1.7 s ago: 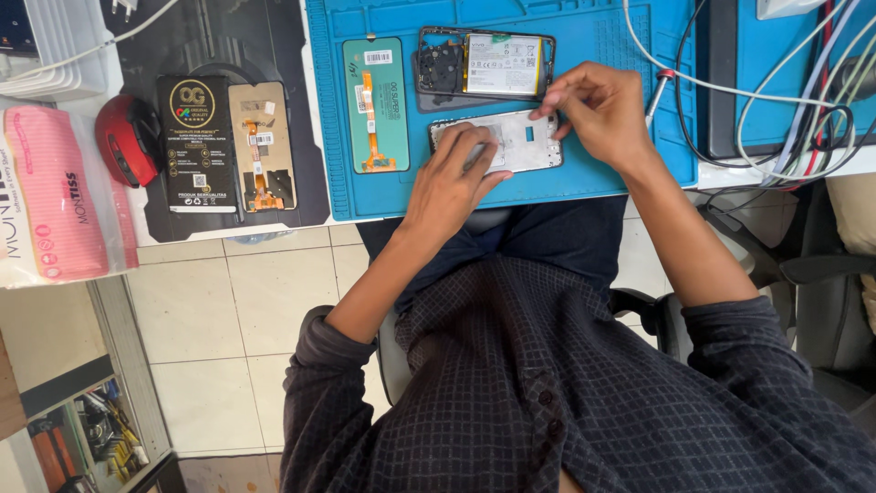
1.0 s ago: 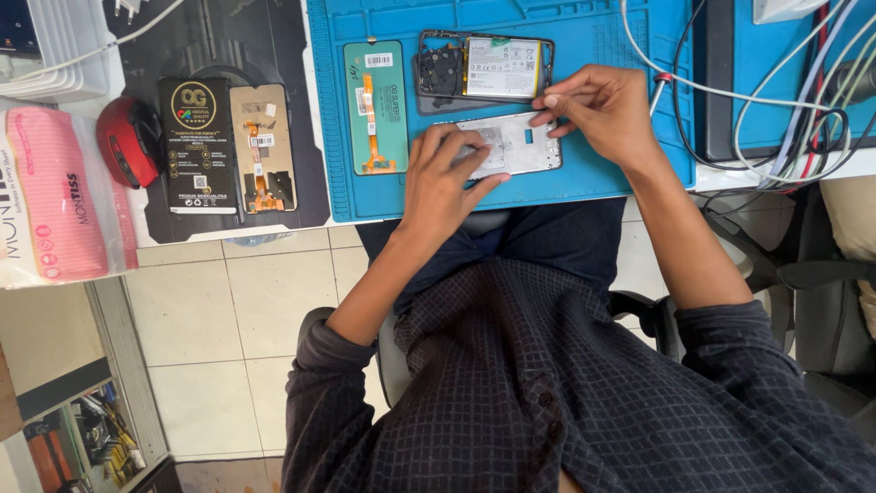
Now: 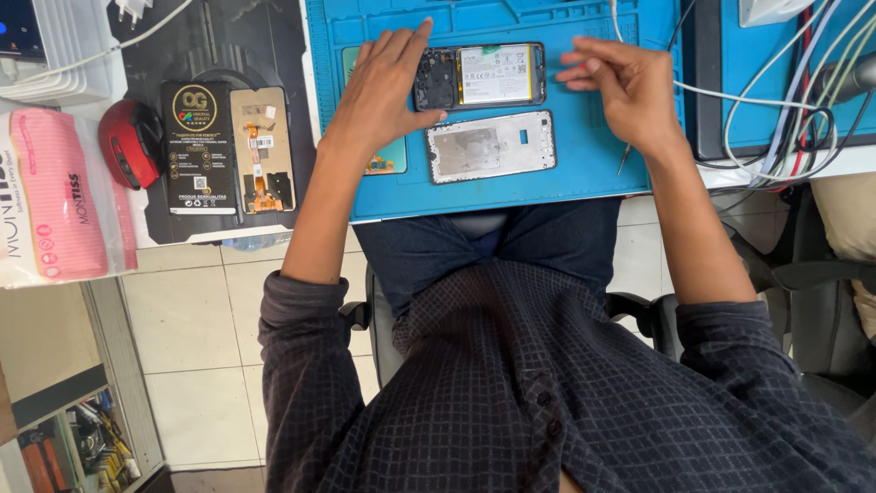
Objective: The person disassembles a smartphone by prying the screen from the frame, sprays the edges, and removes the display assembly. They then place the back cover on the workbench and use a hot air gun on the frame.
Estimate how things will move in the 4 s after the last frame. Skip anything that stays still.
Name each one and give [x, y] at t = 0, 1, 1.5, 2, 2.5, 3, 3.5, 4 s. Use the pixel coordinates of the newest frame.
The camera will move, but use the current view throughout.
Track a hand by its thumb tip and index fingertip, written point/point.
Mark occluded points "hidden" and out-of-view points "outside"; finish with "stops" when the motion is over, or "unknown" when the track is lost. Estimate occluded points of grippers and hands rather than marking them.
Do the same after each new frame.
silver phone mid-frame with black rim: [491, 147] [491, 147] [495, 149] [459, 76] [462, 43] [447, 39] [436, 44] [443, 49]
blue rotary tool with thin metal tip: hidden hidden hidden [651, 23] [563, 161] [551, 172] stops
black phone housing with battery: [479, 77] [515, 58] stops
left hand: [439, 123]/[424, 21] [467, 185]/[441, 92] [466, 191]/[446, 109] [408, 43]/[463, 4] outside outside [358, 1]/outside [366, 1]/outside
right hand: [588, 61]/[574, 41] [638, 12]/[665, 9] unknown

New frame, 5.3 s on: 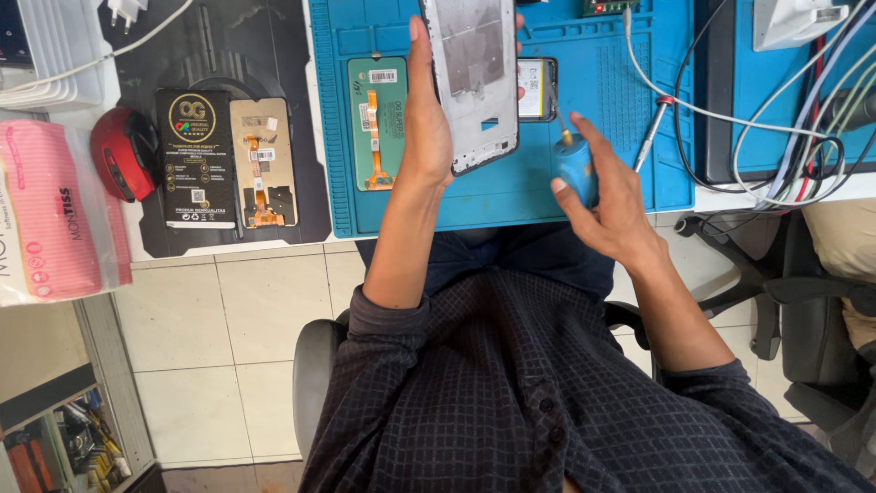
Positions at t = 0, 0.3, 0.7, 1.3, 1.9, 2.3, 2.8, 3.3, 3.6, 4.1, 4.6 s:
silver phone mid-frame with black rim: [474, 75] [484, 79] [491, 84] [496, 89] [505, 95] [506, 97] [505, 102] [492, 115] [461, 126] [456, 135] [451, 144]
blue rotary tool with thin metal tip: [574, 167] [566, 171] [568, 161] [568, 165] [583, 146] [591, 147] [600, 143] [629, 128] [638, 129] [629, 147] [631, 145]
left hand: [409, 31]/[498, 7] [419, 36]/[506, 19] [435, 48]/[512, 33] [442, 52]/[522, 33] [451, 63]/[531, 49] [455, 64]/[530, 53] [456, 67]/[536, 65] [451, 68]/[520, 88] [443, 69]/[495, 103] [443, 72]/[482, 111] [448, 81]/[470, 122]
right hand: [557, 182]/[576, 117] [547, 185]/[565, 120] [551, 175]/[572, 107] [551, 177]/[575, 114] [566, 160]/[592, 94] [570, 160]/[594, 97] [581, 155]/[601, 91] [609, 136]/[620, 80] [628, 146]/[622, 88] [622, 162]/[611, 107] [622, 162]/[609, 106]

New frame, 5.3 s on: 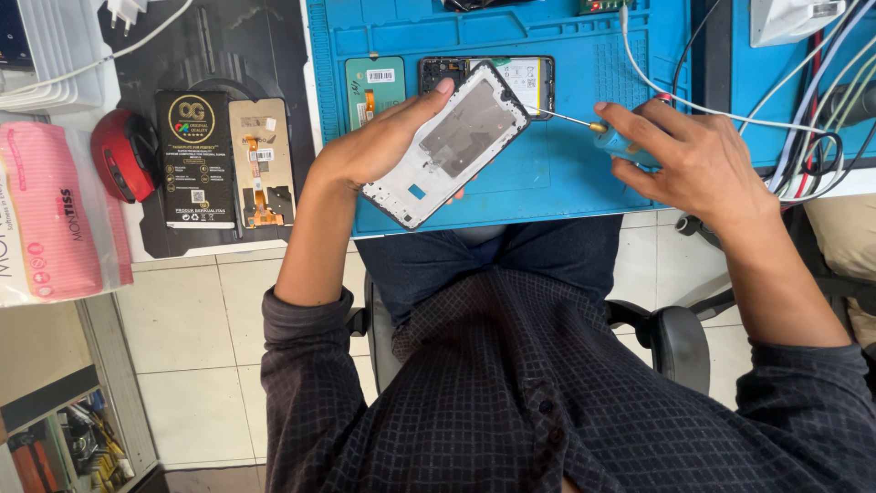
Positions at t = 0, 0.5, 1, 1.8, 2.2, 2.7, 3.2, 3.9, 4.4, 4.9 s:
silver phone mid-frame with black rim: [446, 145] [446, 147] [440, 142] [448, 124] [462, 121] [457, 99] [415, 76] [400, 115] [414, 141] [408, 137]
blue rotary tool with thin metal tip: [626, 145] [624, 147] [623, 157] [605, 171] [607, 160] [567, 200] [567, 204] [547, 216] [545, 205] [556, 195]
left hand: [444, 86]/[468, 117] [444, 87]/[474, 126] [436, 86]/[460, 106] [425, 66]/[471, 94] [432, 64]/[487, 101] [412, 48]/[479, 64] [338, 57]/[440, 21] [335, 192]/[395, 63] [371, 227]/[408, 88] [356, 217]/[402, 83]
right hand: [619, 164]/[603, 106] [615, 166]/[600, 108] [618, 176]/[598, 120] [593, 189]/[582, 134] [590, 177]/[586, 121] [559, 213]/[544, 162] [551, 215]/[547, 164] [530, 228]/[537, 168] [523, 218]/[540, 154] [536, 205]/[547, 147]

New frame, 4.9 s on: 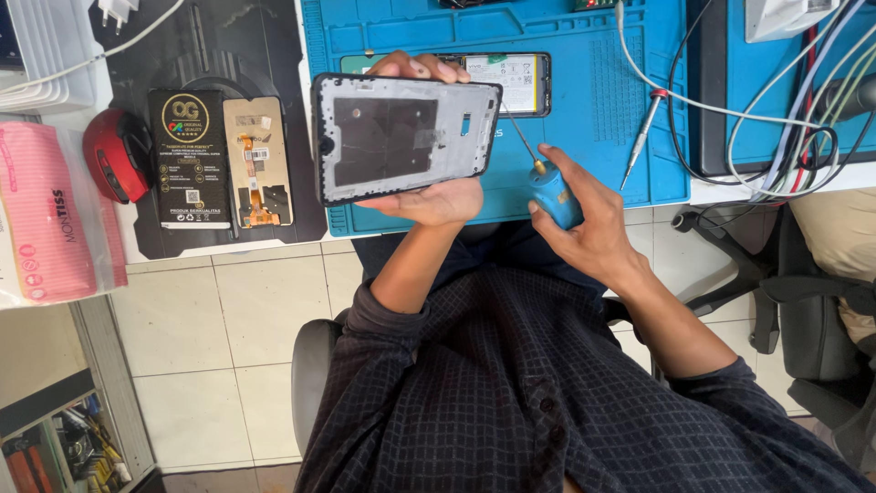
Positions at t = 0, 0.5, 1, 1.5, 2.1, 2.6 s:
silver phone mid-frame with black rim: [407, 136] [394, 107] [401, 69] [447, 72] [488, 150] [450, 125]
blue rotary tool with thin metal tip: [554, 194] [582, 165] [578, 163] [559, 147] [582, 67] [593, 140]
left hand: [354, 217]/[400, 81] [318, 171]/[383, 47] [309, 60]/[428, 21] [383, 124]/[424, 34] [470, 108]/[529, 91] [409, 74]/[484, 65]
right hand: [534, 204]/[545, 146] [566, 173]/[567, 117] [563, 173]/[562, 119] [526, 131]/[554, 80] [544, 95]/[573, 16] [573, 157]/[572, 82]

